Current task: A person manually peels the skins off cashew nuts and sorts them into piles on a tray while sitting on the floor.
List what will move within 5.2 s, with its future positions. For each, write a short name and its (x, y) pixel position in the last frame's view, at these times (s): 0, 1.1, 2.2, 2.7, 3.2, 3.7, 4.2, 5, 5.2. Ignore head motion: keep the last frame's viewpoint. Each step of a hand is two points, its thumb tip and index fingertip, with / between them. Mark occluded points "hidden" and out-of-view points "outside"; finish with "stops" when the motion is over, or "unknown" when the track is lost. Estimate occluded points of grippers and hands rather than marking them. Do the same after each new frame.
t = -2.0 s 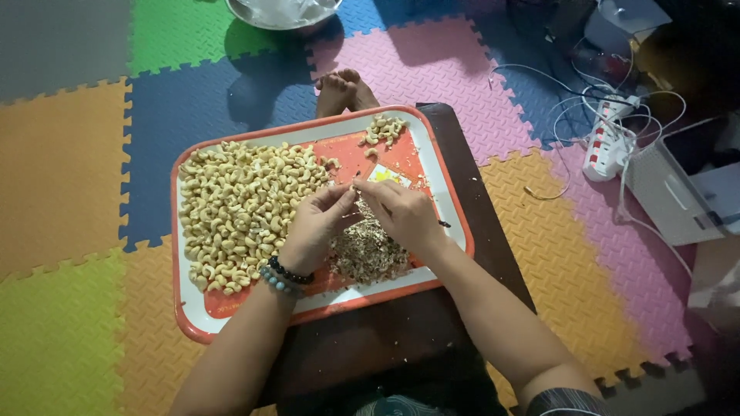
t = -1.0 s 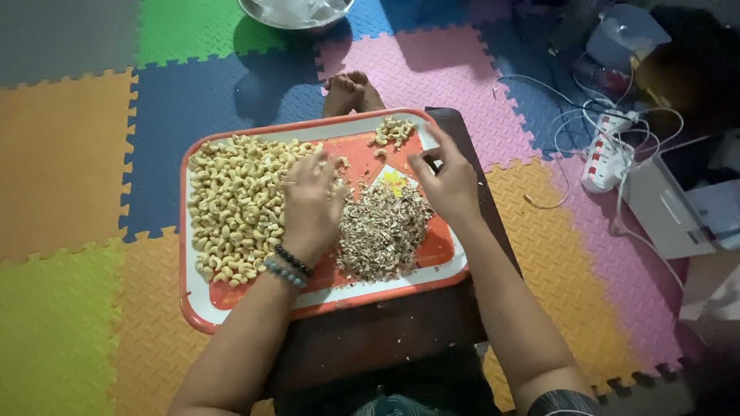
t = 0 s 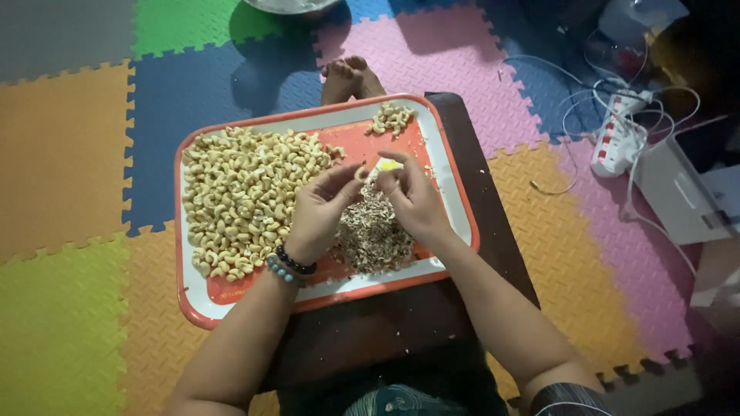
small black-handled knife: (399, 181) (402, 198) (392, 195) (396, 193) (399, 192) (400, 191) (398, 194) (405, 189) (438, 152)
left hand: (362, 184)/(359, 165) (356, 181)/(357, 171) (359, 184)/(360, 173) (362, 185)/(361, 177) (367, 191)/(358, 174) (369, 192)/(357, 178) (368, 193)/(356, 179) (353, 188)/(347, 177) (348, 192)/(348, 171)
right hand: (384, 173)/(382, 156) (367, 177)/(361, 167) (370, 187)/(364, 168) (373, 183)/(364, 168) (376, 183)/(370, 166) (378, 181)/(369, 170) (373, 188)/(365, 174) (387, 190)/(378, 172) (417, 159)/(419, 135)

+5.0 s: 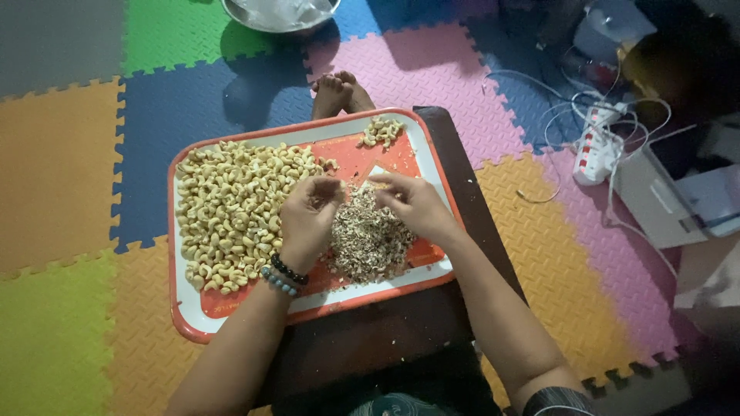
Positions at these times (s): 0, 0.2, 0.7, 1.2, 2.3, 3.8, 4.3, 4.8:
small black-handled knife: (395, 194) (427, 157) (405, 149) (382, 184) (389, 199) hidden (395, 200) (393, 200)
left hand: (344, 195)/(338, 184) (340, 198)/(339, 178) (346, 192)/(352, 182) (351, 186)/(348, 172) (342, 184)/(347, 185) (350, 190)/(348, 172) stops
right hand: (379, 195)/(369, 178) (406, 165)/(408, 141) (393, 150)/(396, 144) (355, 190)/(357, 177) (359, 185)/(351, 177) (357, 196)/(348, 172) (357, 186)/(349, 174) (357, 196)/(350, 175)

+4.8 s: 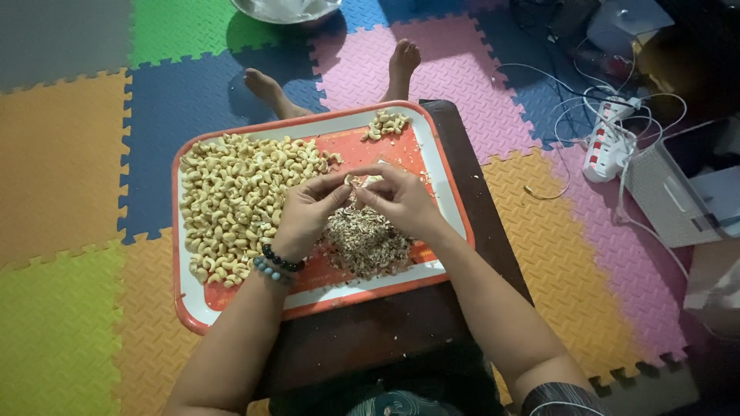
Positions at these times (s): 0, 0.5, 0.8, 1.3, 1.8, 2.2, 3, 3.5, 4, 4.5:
small black-handled knife: (395, 197) (393, 198) (395, 196) (398, 192) (401, 189) (400, 150) (388, 173) (391, 179) (386, 193) (384, 193)
left hand: (350, 187)/(349, 173) (345, 181)/(351, 178) (339, 175)/(344, 179) (352, 184)/(349, 170) (350, 181)/(347, 174) (328, 195)/(349, 173) (358, 195)/(355, 180) (354, 186)/(355, 178) (348, 180)/(352, 177) (347, 182)/(350, 181)
right hand: (359, 192)/(352, 171) (360, 184)/(351, 175) (359, 187)/(349, 173) (360, 189)/(352, 167) (370, 174)/(364, 165) (384, 151)/(385, 136) (356, 183)/(367, 157) (358, 188)/(367, 156) (363, 184)/(356, 168) (363, 192)/(357, 183)

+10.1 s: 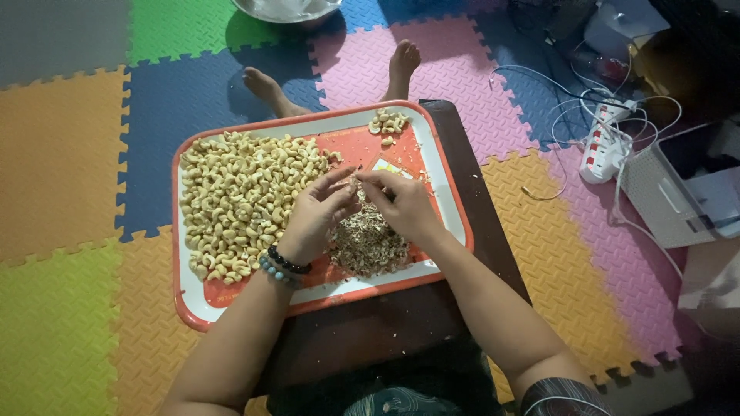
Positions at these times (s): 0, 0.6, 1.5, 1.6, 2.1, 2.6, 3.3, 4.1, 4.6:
small black-handled knife: (391, 194) (389, 195) (387, 196) (387, 195) (392, 198) (396, 200) (388, 193) (400, 173) (401, 176)
left hand: (354, 188)/(351, 169) (345, 178)/(348, 175) (346, 180)/(349, 181) (347, 179)/(349, 181) (349, 182)/(352, 180) (348, 183)/(352, 181) (344, 180)/(352, 183) (345, 183)/(350, 179) (365, 221)/(366, 215)
right hand: (363, 183)/(356, 175) (365, 191)/(353, 182) (360, 187)/(351, 171) (361, 187)/(350, 172) (361, 184)/(353, 174) (360, 183)/(353, 173) (363, 186)/(355, 172) (384, 170)/(380, 153) (384, 173)/(382, 154)

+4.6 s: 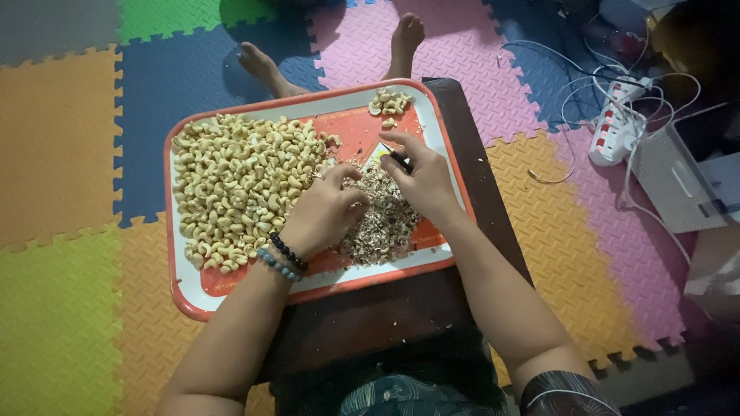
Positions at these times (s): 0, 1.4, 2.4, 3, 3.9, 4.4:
small black-handled knife: (401, 162) (397, 164) stops
left hand: (364, 208)/(365, 202) (356, 177)/(357, 167) (359, 198)/(353, 196) (356, 184)/(355, 185) (354, 177)/(353, 181) (350, 172)/(351, 177)
right hand: (383, 159)/(381, 138) (369, 169)/(377, 129) (381, 185)/(369, 148) (372, 186)/(365, 143) (359, 180)/(359, 142) (376, 162)/(372, 142)

